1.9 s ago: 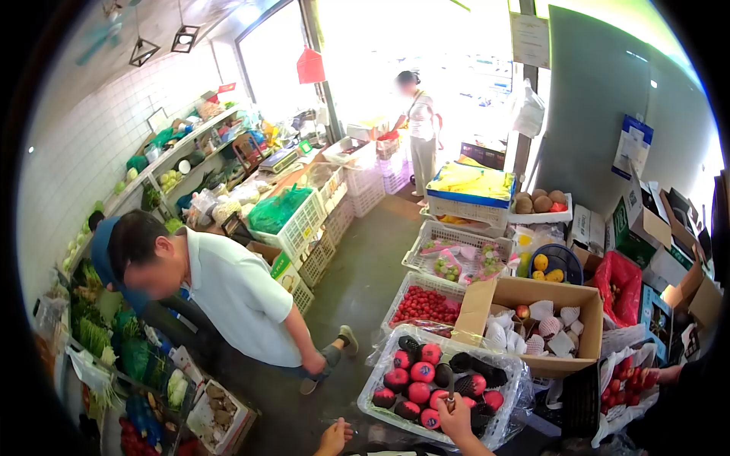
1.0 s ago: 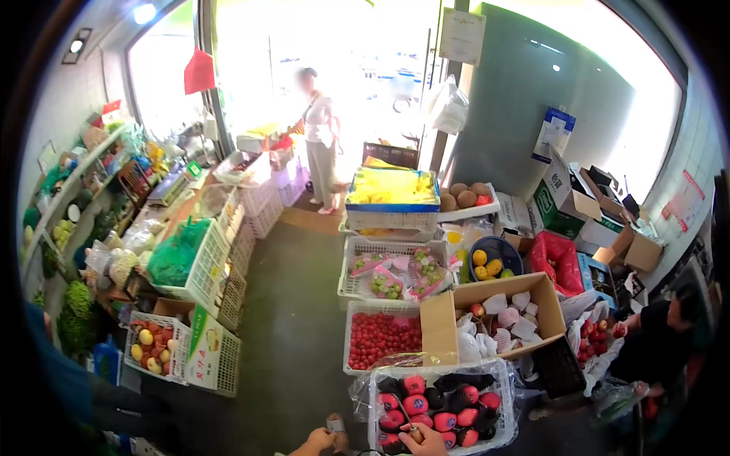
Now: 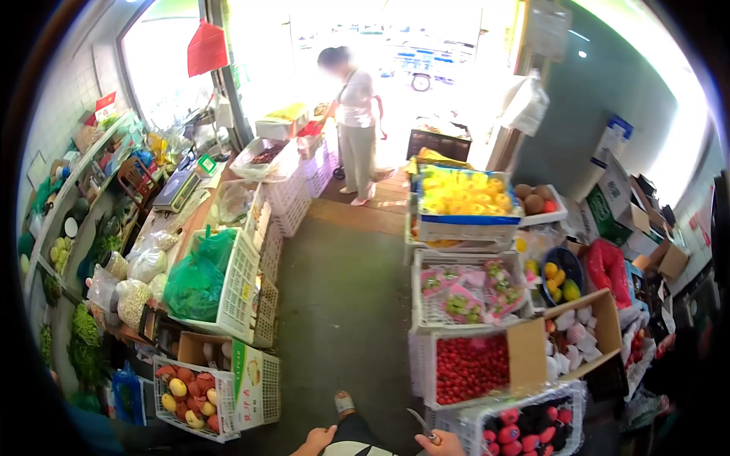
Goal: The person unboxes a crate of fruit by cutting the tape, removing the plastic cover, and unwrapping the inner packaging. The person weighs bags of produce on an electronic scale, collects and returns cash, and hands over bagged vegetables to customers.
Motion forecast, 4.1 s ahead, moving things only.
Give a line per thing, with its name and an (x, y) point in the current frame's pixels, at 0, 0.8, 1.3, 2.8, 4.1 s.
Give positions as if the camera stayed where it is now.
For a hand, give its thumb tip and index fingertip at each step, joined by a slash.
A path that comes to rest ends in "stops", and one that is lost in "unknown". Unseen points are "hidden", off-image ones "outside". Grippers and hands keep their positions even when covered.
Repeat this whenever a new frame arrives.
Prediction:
small curved knife: (427, 430) (301, 214) (287, 142) (295, 100) (277, 115)
white plastic crate of fruit: (283, 122) (283, 122) (283, 122) (286, 118) (259, 140)
white lattice crate lid with orange tape: (285, 113) (285, 113) (285, 113) (286, 118) (259, 139)
left hand: (334, 427)/(328, 435) (289, 239)/(290, 245) (287, 140)/(291, 144) (265, 127)/(270, 130) (227, 151)/(231, 151)
right hand: (420, 436)/(436, 444) (305, 217)/(309, 208) (289, 143)/(291, 143) (295, 101)/(298, 106) (277, 117)/(279, 122)

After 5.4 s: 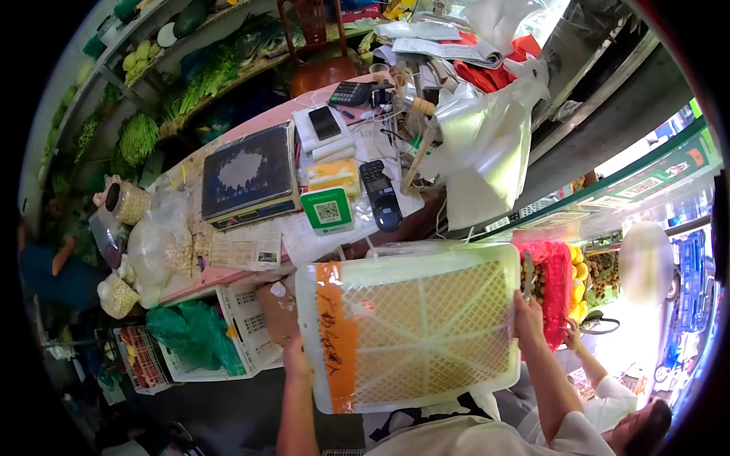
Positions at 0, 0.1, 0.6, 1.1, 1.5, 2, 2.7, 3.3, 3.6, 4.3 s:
small curved knife: (528, 282) (516, 287) (504, 309) (512, 332) (514, 364) (515, 340) (511, 328) (507, 339) (501, 363) (483, 403)
white plastic crate of fruit: (411, 328) (398, 334) (389, 333) (382, 318) (392, 334) stops
white lattice crate lid with orange tape: (411, 328) (397, 334) (391, 334) (392, 325) (422, 345) (422, 345) (421, 350) (420, 350) (420, 352) (410, 351)
left hand: (301, 331)/(314, 326) (290, 330)/(305, 326) (282, 317)/(298, 316) (283, 315)/(285, 312) (437, 376)/(454, 347) (505, 307)/(507, 302) (508, 293)/(507, 290) (510, 300)/(498, 295) (513, 312)/(496, 307) (506, 303)/(495, 298)
right hand: (519, 292)/(511, 296) (506, 299)/(499, 303) (495, 316)/(491, 322) (505, 332)/(495, 336) (508, 374)/(512, 369) (518, 352)/(512, 349) (518, 338)/(512, 334) (512, 354)/(506, 351) (507, 373)/(501, 369) (481, 415)/(480, 412)

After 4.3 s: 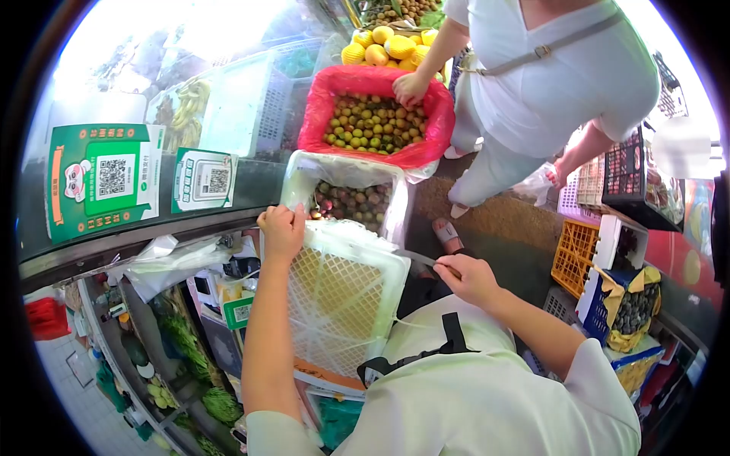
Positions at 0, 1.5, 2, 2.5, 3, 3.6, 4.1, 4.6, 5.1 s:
small curved knife: (424, 260) (419, 377) (388, 386) (410, 401) (357, 367) (263, 280) hidden hidden hidden
white lattice crate lid with orange tape: (336, 308) (335, 336) (347, 350) (266, 357) (222, 358) (197, 317) (204, 317) (195, 324) (208, 357)
left hand: (303, 210)/(297, 220) (388, 262)/(371, 255) (378, 275)/(362, 267) (203, 268)/(246, 276) (213, 376)/(206, 359) (187, 366)/(188, 371) (205, 375)/(201, 376) (196, 376)/(196, 377) (207, 391)/(199, 383)
right hand: (440, 269)/(440, 263) (429, 387)/(435, 382) (401, 393)/(405, 390) (420, 411)/(423, 403) (371, 387)/(369, 368) (270, 287)/(283, 286) (258, 290)/(267, 286) (270, 349)/(278, 344) (271, 318)/(275, 313)

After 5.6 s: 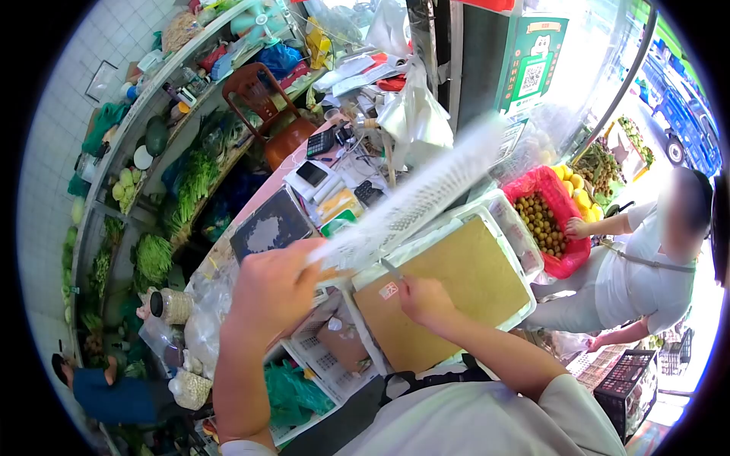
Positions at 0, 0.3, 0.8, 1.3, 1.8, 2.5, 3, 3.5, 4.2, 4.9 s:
small curved knife: (392, 271) (366, 272) (375, 326) (500, 263) (470, 229) (318, 372) (462, 309) (500, 325) (515, 250) (520, 294)
white lattice crate lid with orange tape: (405, 205) (363, 200) (213, 268) (279, 366) (262, 406) (266, 392) (281, 384) stops
brown cardboard sheet: (451, 285) (451, 285) (451, 285) (435, 300) (343, 284) (299, 399) (325, 393) stops
bubble wrap sheet: hidden hidden hidden hidden (437, 317) (437, 317) (437, 317) (437, 317) (454, 267) (343, 274)
left hand: (318, 259)/(321, 247) (272, 288)/(268, 278) (184, 360)/(184, 353) (258, 402)/(260, 399) (266, 437)/(268, 433) (315, 425)/(317, 415) (339, 418)/(348, 420) (438, 312)/(439, 286) (436, 248)/(424, 215) (333, 314)/(336, 298)
right hand: (401, 290)/(407, 295) (371, 281)/(377, 285) (400, 341)/(395, 331) (504, 275)/(515, 260) (460, 281)/(464, 274) (326, 388)/(335, 387) (475, 320)/(479, 301) (507, 339)/(511, 323) (511, 260)/(519, 243) (518, 298)/(526, 278)

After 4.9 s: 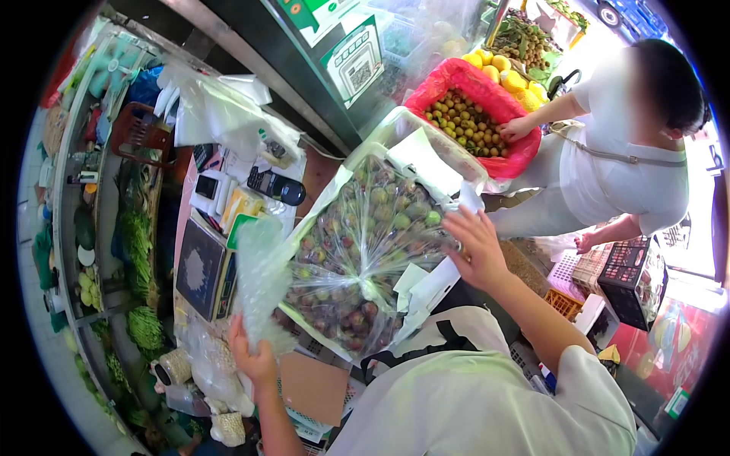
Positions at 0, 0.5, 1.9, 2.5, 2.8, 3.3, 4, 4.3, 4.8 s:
small curved knife: (451, 243) (464, 303) (383, 281) (410, 271) (431, 273) (482, 297) (515, 282) (462, 271) (378, 266)
bubble wrap sheet: (262, 283) (340, 360) (340, 327) (321, 179) (315, 196) (371, 226) (391, 152) (276, 299) (365, 356)
clear plastic liner bag: (365, 256) (365, 256) (371, 245) (373, 259) (375, 259) (386, 264) (386, 264) (386, 264) (365, 255)
small clear plastic shopping bag: hidden hidden hidden (231, 100) (225, 115) (465, 141) (464, 120) stops
left hand: (259, 339)/(251, 325) (348, 339)/(345, 316) (327, 302)/(325, 286) (275, 113)/(258, 132) (270, 136)/(254, 152) (460, 175)/(469, 154) (463, 131)/(469, 119) (274, 256)/(266, 231) (357, 306)/(347, 296)
right hand: (452, 246)/(452, 220) (477, 306)/(472, 292) (380, 306)/(383, 304) (403, 294)/(400, 291) (422, 299)/(417, 291) (469, 313)/(462, 305) (503, 295)/(503, 297) (447, 275)/(450, 273) (376, 288)/(381, 284)

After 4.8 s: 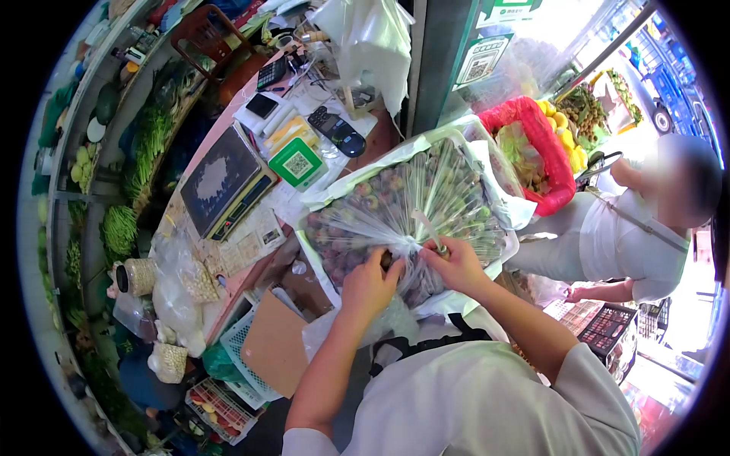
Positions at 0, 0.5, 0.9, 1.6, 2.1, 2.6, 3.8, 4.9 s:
small curved knife: (431, 233) (450, 248) (399, 214) (457, 219) (481, 229) (445, 288) (497, 314) (443, 304)
bubble wrap sheet: (371, 325) (401, 307) (405, 291) (418, 299) (422, 326) (403, 347) (312, 366) (303, 326)
clear plastic liner bag: (405, 226) (408, 220) (405, 217) (410, 223) (412, 229) (413, 237) (402, 246) (413, 232)
left hand: (398, 264)/(387, 253) (403, 255)/(392, 234) (388, 237)/(396, 229) (391, 244)/(397, 251) (414, 287)/(412, 283) (393, 322)/(394, 293) (300, 347)/(301, 347) (384, 332)/(399, 303)
right hand: (423, 253)/(426, 252) (429, 260)/(429, 260) (402, 242)/(414, 232) (428, 248)/(430, 240) (458, 236)/(457, 227) (430, 311)/(432, 287) (484, 321)/(493, 324) (455, 315)/(453, 300)

